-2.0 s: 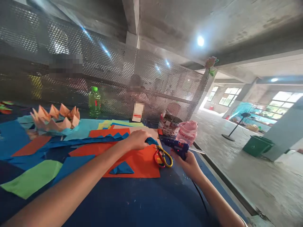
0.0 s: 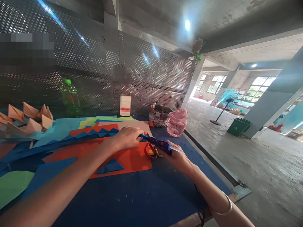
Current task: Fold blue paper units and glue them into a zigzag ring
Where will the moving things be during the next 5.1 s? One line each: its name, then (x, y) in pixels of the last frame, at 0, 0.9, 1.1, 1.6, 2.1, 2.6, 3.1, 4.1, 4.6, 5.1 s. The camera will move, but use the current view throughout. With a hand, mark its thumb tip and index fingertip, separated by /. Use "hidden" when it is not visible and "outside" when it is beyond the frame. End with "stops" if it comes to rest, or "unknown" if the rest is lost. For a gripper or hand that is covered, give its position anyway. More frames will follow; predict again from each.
dark blue hot glue gun: (161, 145) (162, 144) (164, 144) (191, 158) (193, 166) stops
blue zigzag paper strip: (90, 136) (88, 134) (88, 134) (81, 135) (81, 137) (78, 135) (80, 136) (81, 137) stops
folded blue paper triangle: (111, 166) (111, 166) (111, 166) (111, 166) (111, 166) (104, 171) (150, 133) (147, 137) (146, 139) (145, 139)
left hand: (141, 137)/(140, 140) (139, 135)/(139, 138) (139, 133)/(138, 137) (139, 133)/(140, 135) (141, 134)/(143, 133) (140, 134)/(141, 134) (138, 134)/(138, 136) (140, 137)/(139, 140) stops
right hand: (160, 150)/(164, 152) (162, 149)/(166, 151) (164, 149)/(167, 151) (191, 163)/(192, 156) (149, 163)/(146, 164) (109, 173)/(114, 169) (153, 136)/(155, 133) (152, 138)/(154, 137) (152, 140)/(152, 140) (151, 141)/(152, 141)

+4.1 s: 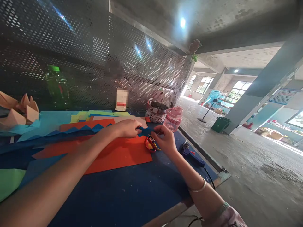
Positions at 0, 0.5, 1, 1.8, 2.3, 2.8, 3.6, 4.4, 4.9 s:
folded blue paper triangle: (148, 131) (147, 133) (146, 134) (147, 134) (147, 133) (147, 133) (148, 133) (148, 134) (152, 136)
left hand: (140, 132)/(139, 134) (141, 132)/(140, 135) (141, 132)/(139, 136) (141, 132)/(137, 137) (142, 131)/(137, 136) (144, 134)/(139, 137) (143, 132)/(137, 136) (143, 133)/(136, 136) (147, 136)/(145, 139)
right hand: (153, 133)/(154, 132) (153, 135)/(153, 135) (151, 135)/(152, 135) (152, 135)/(153, 136) (152, 135)/(153, 136) (152, 135)/(153, 136) (152, 135)/(153, 136) (151, 136)/(151, 134) (149, 138)/(148, 136)

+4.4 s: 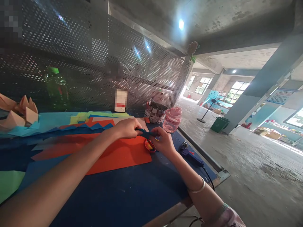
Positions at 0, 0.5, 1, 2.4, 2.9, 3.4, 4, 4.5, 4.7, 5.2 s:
blue zigzag paper strip: (80, 130) (82, 129) (84, 128) (87, 129) hidden hidden (101, 131) stops
blue paper square: (42, 170) (42, 170) (42, 170) (42, 170) (42, 170) (42, 170) (38, 194) (84, 166) (91, 161) (84, 174)
left hand: (143, 133)/(136, 137) (147, 137)/(144, 139) (143, 135)/(147, 137) (139, 135)/(141, 136) unknown
right hand: (150, 137)/(151, 134) (148, 139)/(148, 137) (148, 138)/(148, 136) (157, 131)/(155, 127) (156, 134)/(155, 129) (152, 137)/(150, 136) (148, 145)/(143, 143) (135, 150)/(132, 145) (129, 148)/(124, 141) (117, 152)/(117, 143)

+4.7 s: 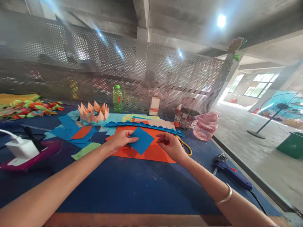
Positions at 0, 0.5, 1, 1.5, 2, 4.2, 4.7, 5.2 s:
blue paper square: (141, 141) (137, 148) (137, 150) (141, 150) (142, 156) (134, 130) (136, 131) (129, 135)
left hand: (141, 138)/(141, 138) (142, 146)/(142, 145) (139, 144)/(141, 142) (140, 144)/(142, 139) (141, 147)/(142, 146) (139, 139)/(140, 147) (139, 141)/(141, 148) (140, 140)/(136, 147)
right hand: (160, 144)/(157, 137) (152, 144)/(152, 137) (158, 149)/(149, 142) (149, 148)/(148, 144) (147, 148)/(150, 149) (157, 109)/(159, 108) unknown

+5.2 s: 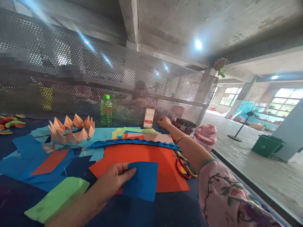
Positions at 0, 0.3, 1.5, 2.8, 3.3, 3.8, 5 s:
blue paper square: (141, 180) (139, 175) (152, 177) (153, 182) (151, 186) (150, 183) (153, 182)
left hand: (142, 169)/(137, 179) (138, 167)/(138, 172) (153, 182)/(154, 178) (154, 188)/(153, 187) (156, 193)/(152, 188) (153, 192)/(149, 182) (151, 189)/(147, 179)

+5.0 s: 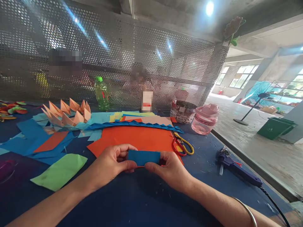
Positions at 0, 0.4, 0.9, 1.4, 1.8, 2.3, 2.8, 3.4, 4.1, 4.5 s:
blue paper square: (144, 158) (141, 154) (140, 152) (141, 155) (139, 157) (139, 160) (141, 156) (143, 157) stops
left hand: (141, 164)/(139, 156) (137, 160)/(136, 157) (131, 142)/(139, 149) (136, 153)/(142, 153) (140, 159)/(145, 157) (142, 168)/(146, 159) (141, 172)/(148, 156) (145, 173)/(151, 158) (146, 170)/(149, 156) (147, 170)/(149, 157)
right hand: (146, 165)/(150, 171) (149, 159)/(158, 163) (156, 153)/(155, 158) (156, 153)/(154, 156) (155, 154)/(152, 157) (153, 172)/(139, 171) (147, 167)/(149, 167) (149, 165)/(153, 168) (147, 166)/(157, 142) (147, 167)/(153, 145)

